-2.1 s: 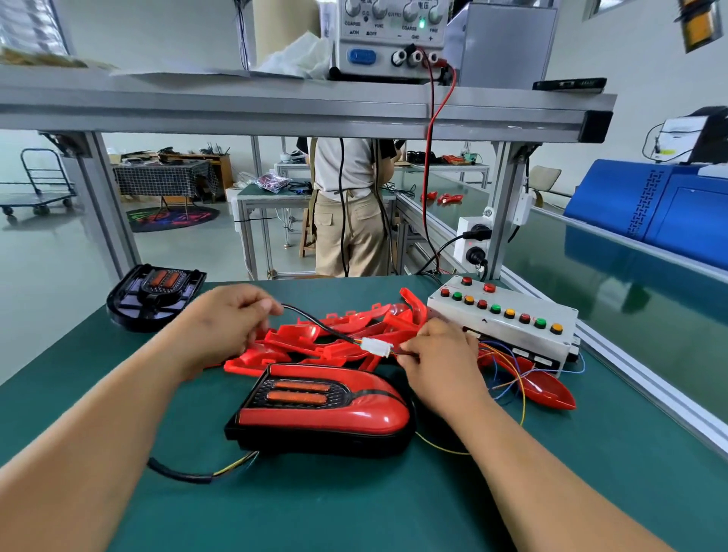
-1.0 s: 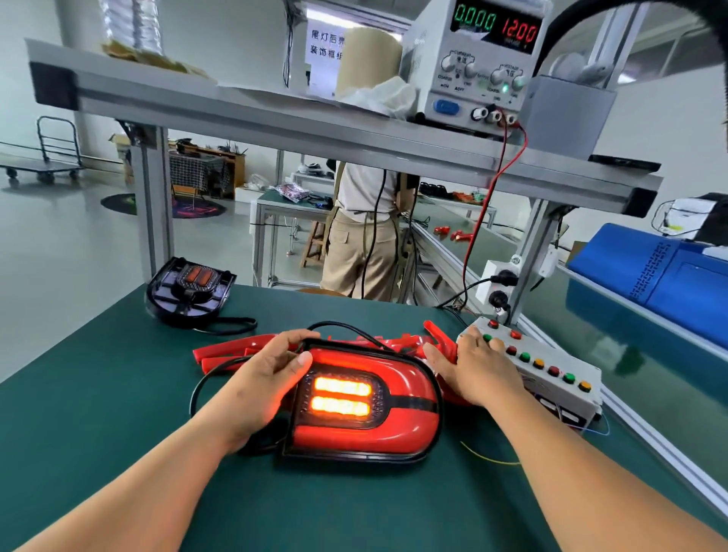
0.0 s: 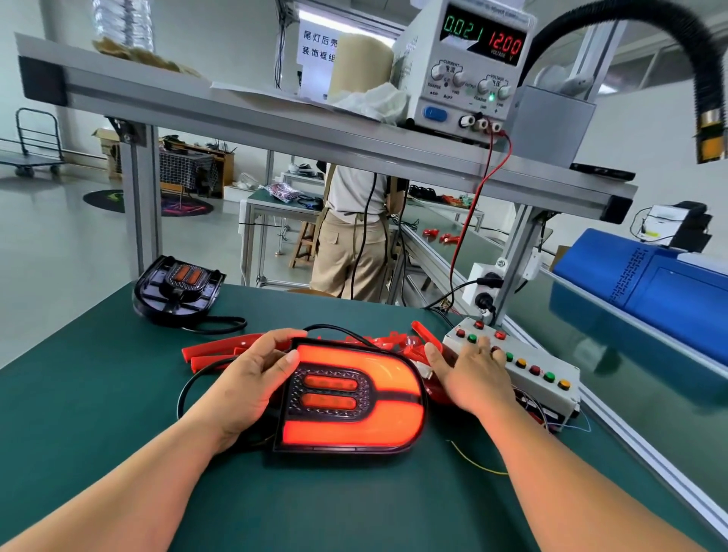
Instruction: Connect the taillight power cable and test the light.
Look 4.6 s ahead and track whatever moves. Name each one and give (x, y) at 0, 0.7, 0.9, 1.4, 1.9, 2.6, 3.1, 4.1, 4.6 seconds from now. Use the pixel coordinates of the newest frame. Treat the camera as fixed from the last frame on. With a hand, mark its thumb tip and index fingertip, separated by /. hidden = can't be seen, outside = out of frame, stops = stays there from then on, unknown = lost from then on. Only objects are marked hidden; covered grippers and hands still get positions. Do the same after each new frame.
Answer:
right hand: (429, 346)/(471, 343) (431, 347)/(474, 344) (440, 344)/(476, 346) (481, 362)/(526, 384) (481, 365)/(524, 390) (482, 362)/(521, 370) (437, 356)/(474, 343) (434, 358)/(472, 342) (423, 351)/(453, 331)

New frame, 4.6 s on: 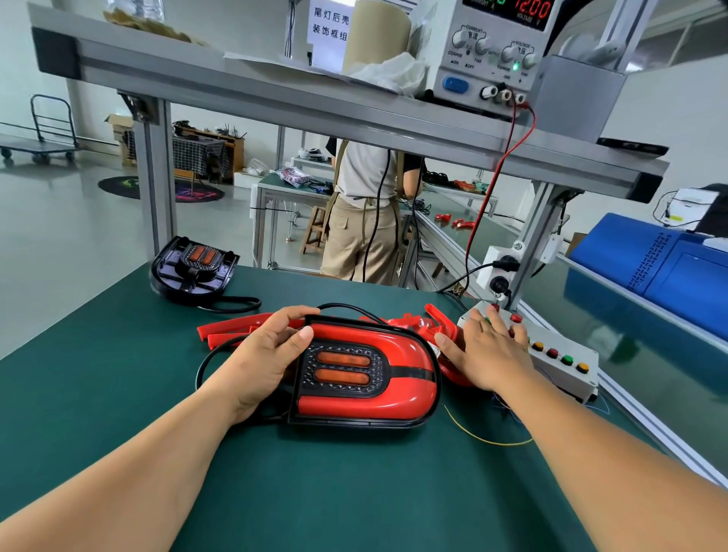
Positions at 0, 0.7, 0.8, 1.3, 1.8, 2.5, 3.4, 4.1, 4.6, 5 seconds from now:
red taillight with cable: (364, 373) (364, 373) (363, 373) (362, 372) (363, 372) (364, 371) (369, 373) (364, 374) (376, 386) (376, 386)
colored test wires with white connector: (466, 365) (466, 365) (466, 365) (466, 365) (466, 365) (466, 365) (441, 354) (446, 346) (450, 332) (454, 327)
left hand: (312, 329)/(325, 311) (307, 329)/(324, 312) (308, 328)/(322, 312) (311, 327)/(325, 310) (308, 330)/(321, 314) (309, 329)/(324, 314) (316, 331)/(329, 321) (322, 330)/(320, 314) (413, 332)/(445, 312) (431, 330)/(428, 329)
right hand: (438, 332)/(467, 313) (437, 332)/(469, 314) (437, 333)/(469, 315) (495, 345)/(548, 349) (487, 356)/(544, 347) (488, 356)/(542, 348) (431, 353)/(442, 350) (432, 340)/(442, 348) (434, 331)/(438, 337) (438, 324)/(436, 340)

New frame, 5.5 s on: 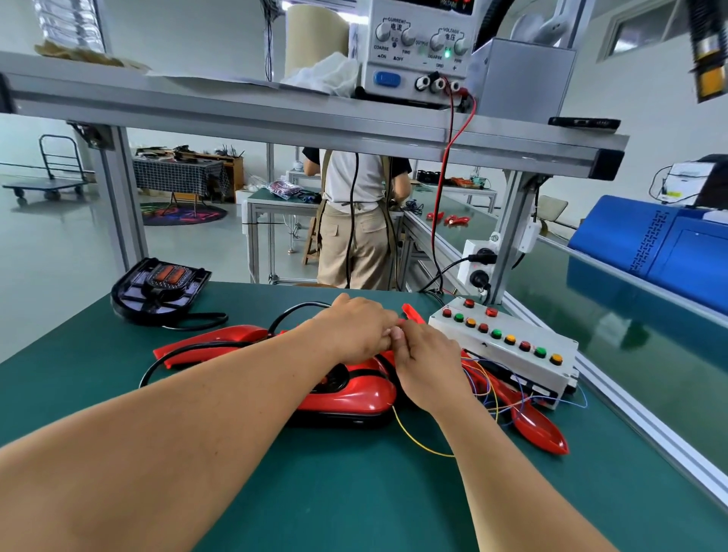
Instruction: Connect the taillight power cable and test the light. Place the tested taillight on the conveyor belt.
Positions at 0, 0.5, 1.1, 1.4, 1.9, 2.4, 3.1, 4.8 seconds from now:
red taillight with cable: (341, 393) (321, 382) (323, 386) (324, 392) (337, 298) (328, 311) (487, 270) outside
colored test wires with white connector: (400, 330) (471, 383) stops
left hand: (394, 328)/(382, 329) (294, 223)/(297, 221) (192, 365)/(203, 352) (188, 354)/(195, 347) (243, 324)/(239, 297) (320, 348)/(338, 338) (471, 278)/(470, 290) outside
right hand: (397, 326)/(397, 342) (364, 336)/(379, 342) (344, 357)/(358, 342) (334, 367)/(348, 353) (369, 302)/(345, 305) (353, 317)/(335, 316) (512, 295)/(489, 273) outside

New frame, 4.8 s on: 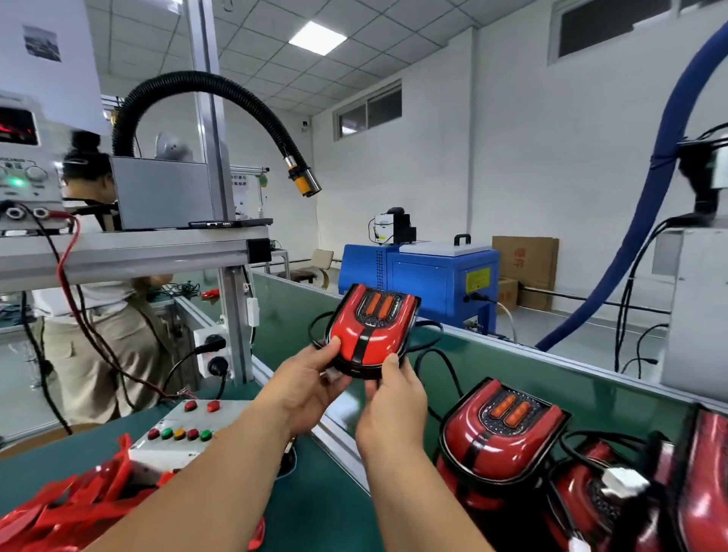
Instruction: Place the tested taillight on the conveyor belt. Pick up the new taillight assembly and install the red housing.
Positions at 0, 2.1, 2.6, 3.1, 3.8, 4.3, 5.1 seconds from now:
red taillight with cable: (371, 328) (559, 429) hidden hidden hidden hidden hidden
left hand: (342, 340)/(349, 343) (335, 408)/(317, 390) outside outside outside outside outside

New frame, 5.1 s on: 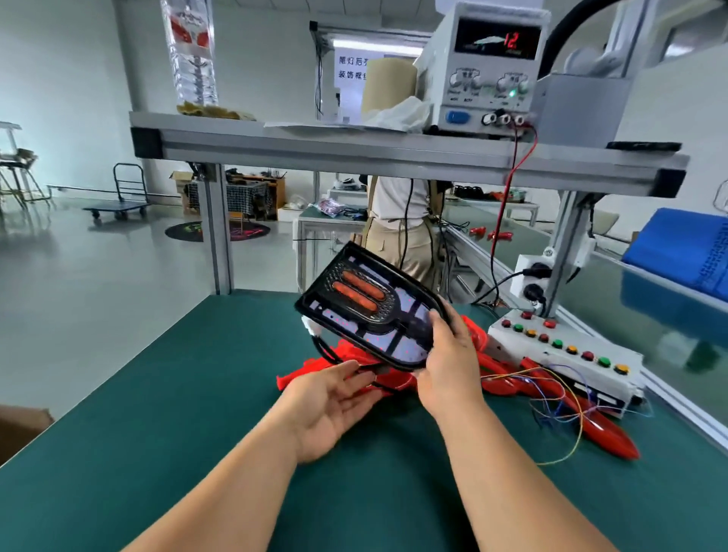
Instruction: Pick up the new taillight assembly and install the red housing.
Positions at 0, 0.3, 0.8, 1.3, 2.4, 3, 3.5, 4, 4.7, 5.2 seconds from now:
black taillight assembly: (373, 307) (359, 379) (360, 418) (375, 414) (358, 387) (358, 387) (358, 387) (358, 387) (358, 387) (361, 372)
curved red housing piece: hidden hidden hidden (480, 356) (376, 368) (371, 397) (371, 407) (371, 409) (368, 410) (368, 399)
left hand: (351, 395)/(364, 368) (307, 353)/(339, 347) (308, 355)/(316, 339) (325, 337)/(328, 337) (357, 327)/(359, 298) (327, 416)/(331, 400) (326, 418)/(333, 409) (325, 417)/(330, 408) (320, 413)/(328, 407) (330, 412)/(337, 383)
right hand: (428, 312)/(419, 298) (401, 345)/(384, 333) (390, 367)/(393, 385) (462, 375)/(465, 362) (372, 350)/(379, 376) (390, 390)/(392, 377) (388, 402)/(392, 382) (395, 390)/(395, 384) (391, 387)/(406, 384) (396, 368)/(399, 363)

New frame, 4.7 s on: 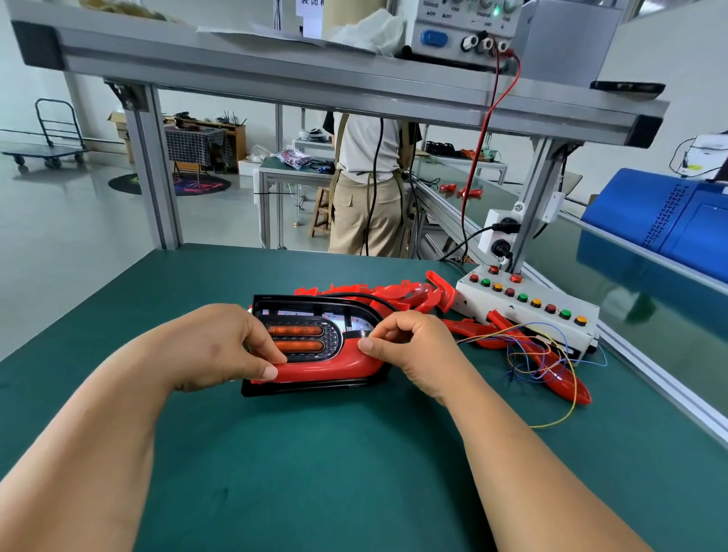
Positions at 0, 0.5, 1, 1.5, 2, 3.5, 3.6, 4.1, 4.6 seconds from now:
black taillight assembly: (316, 344) (319, 327) (332, 299) (343, 298) (349, 290) (365, 342) (368, 343) (373, 345) (368, 349)
curved red housing piece: (330, 368) (330, 356) (338, 329) (344, 335) (350, 327) (375, 375) stops
curved red housing piece: hidden hidden hidden hidden hidden (266, 327) (266, 326) (257, 305) (346, 292)
left hand: (277, 373)/(286, 366) (287, 372)/(295, 340) (276, 315)/(294, 312) (293, 323)/(312, 303) (304, 319)/(314, 297) (245, 337)/(244, 318) (251, 340)/(251, 316) (195, 301)/(204, 298) (297, 299)/(317, 275)
right hand: (354, 343)/(370, 340) (360, 323)/(364, 319) (375, 328)/(369, 313) (379, 329)/(375, 309) (383, 320)/(389, 293) (412, 304)/(385, 321) (415, 307)/(386, 326) (418, 303)/(397, 334) (437, 283)/(400, 311)

